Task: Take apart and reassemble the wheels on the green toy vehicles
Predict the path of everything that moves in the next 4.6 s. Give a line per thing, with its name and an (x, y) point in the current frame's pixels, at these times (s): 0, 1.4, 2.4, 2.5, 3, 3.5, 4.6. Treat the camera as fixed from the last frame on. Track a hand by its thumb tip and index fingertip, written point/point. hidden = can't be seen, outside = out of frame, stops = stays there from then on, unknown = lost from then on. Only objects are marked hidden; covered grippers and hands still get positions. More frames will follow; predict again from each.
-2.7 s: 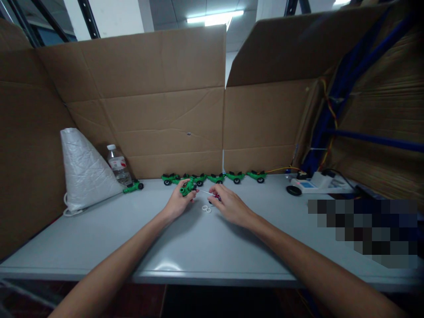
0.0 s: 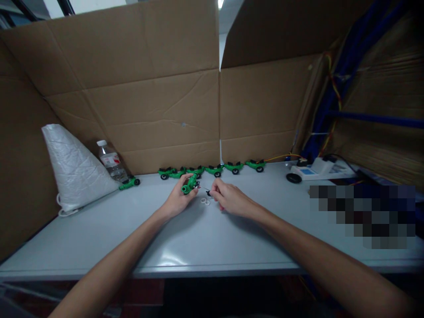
green toy scooter front section: (190, 185) (191, 188) (196, 193) (196, 193) (188, 190) (182, 193) hidden
purple-handled screwdriver: (215, 185) (212, 189) hidden hidden (216, 187) (219, 197) hidden
small black plastic toy part: (198, 185) (200, 189) hidden hidden (208, 192) (206, 190) (203, 192)
left hand: (199, 189)/(196, 177) (203, 193)/(199, 180) (206, 195)/(205, 187) (206, 195)/(206, 188) (193, 183)/(192, 185) (185, 185)/(181, 185) (206, 199)/(204, 193)
right hand: (212, 192)/(213, 194) (212, 192)/(212, 197) (205, 191)/(209, 197) (205, 191)/(209, 198) (206, 189)/(209, 191) (205, 187)/(207, 193) (203, 187)/(203, 190)

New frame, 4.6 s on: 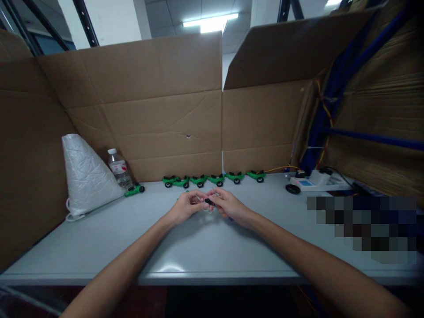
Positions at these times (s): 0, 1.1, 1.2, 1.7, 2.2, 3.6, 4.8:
purple-handled screwdriver: hidden hidden hidden (218, 187) (237, 182) (220, 188) (222, 186)
right hand: (207, 196)/(207, 198) (216, 190)/(210, 185) (214, 192)/(211, 192) (215, 193)/(214, 186) (224, 177)/(218, 195) (215, 192)/(219, 187) (216, 191)/(219, 188)

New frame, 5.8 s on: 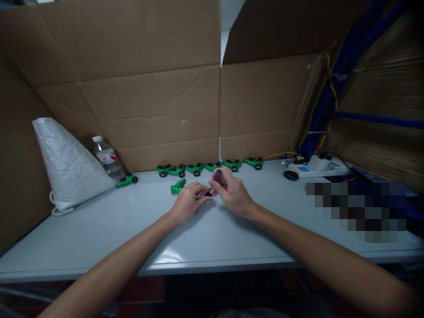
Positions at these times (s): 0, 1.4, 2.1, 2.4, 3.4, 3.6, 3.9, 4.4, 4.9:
purple-handled screwdriver: (217, 178) (217, 179) (216, 179) (219, 176) (214, 181) (217, 181) (216, 191) (218, 178) (217, 178)
small black plastic toy part: (207, 194) (207, 194) (207, 194) (205, 189) (200, 179) (195, 175) (202, 187) (204, 191) (204, 191)
left hand: (212, 198)/(209, 195) (212, 199)/(208, 195) (212, 199)/(208, 194) (208, 193)/(208, 187) (204, 183)/(200, 180) (196, 179)/(194, 175) (203, 190)/(205, 185) (195, 181)/(200, 175) (189, 184)/(182, 177)
right hand: (211, 182)/(214, 180) (211, 185)/(211, 183) (210, 184)/(212, 182) (214, 179)/(214, 178) (213, 183)/(212, 183) (215, 185)/(214, 185) (214, 194)/(213, 194) (215, 182)/(217, 183) (214, 179)/(216, 183)

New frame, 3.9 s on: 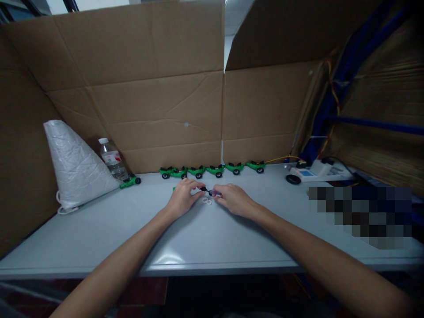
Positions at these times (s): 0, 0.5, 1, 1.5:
green toy scooter front section: (182, 189) (182, 189) (182, 189) (187, 182)
purple-handled screwdriver: (218, 193) (220, 181) (219, 181) (219, 185)
left hand: (205, 192)/(206, 188) (197, 183)/(202, 177) (191, 187)/(184, 180) (189, 179)/(184, 179)
right hand: (216, 197)/(215, 197) (217, 184)/(218, 186) (215, 182)/(217, 185) (215, 186)/(211, 187)

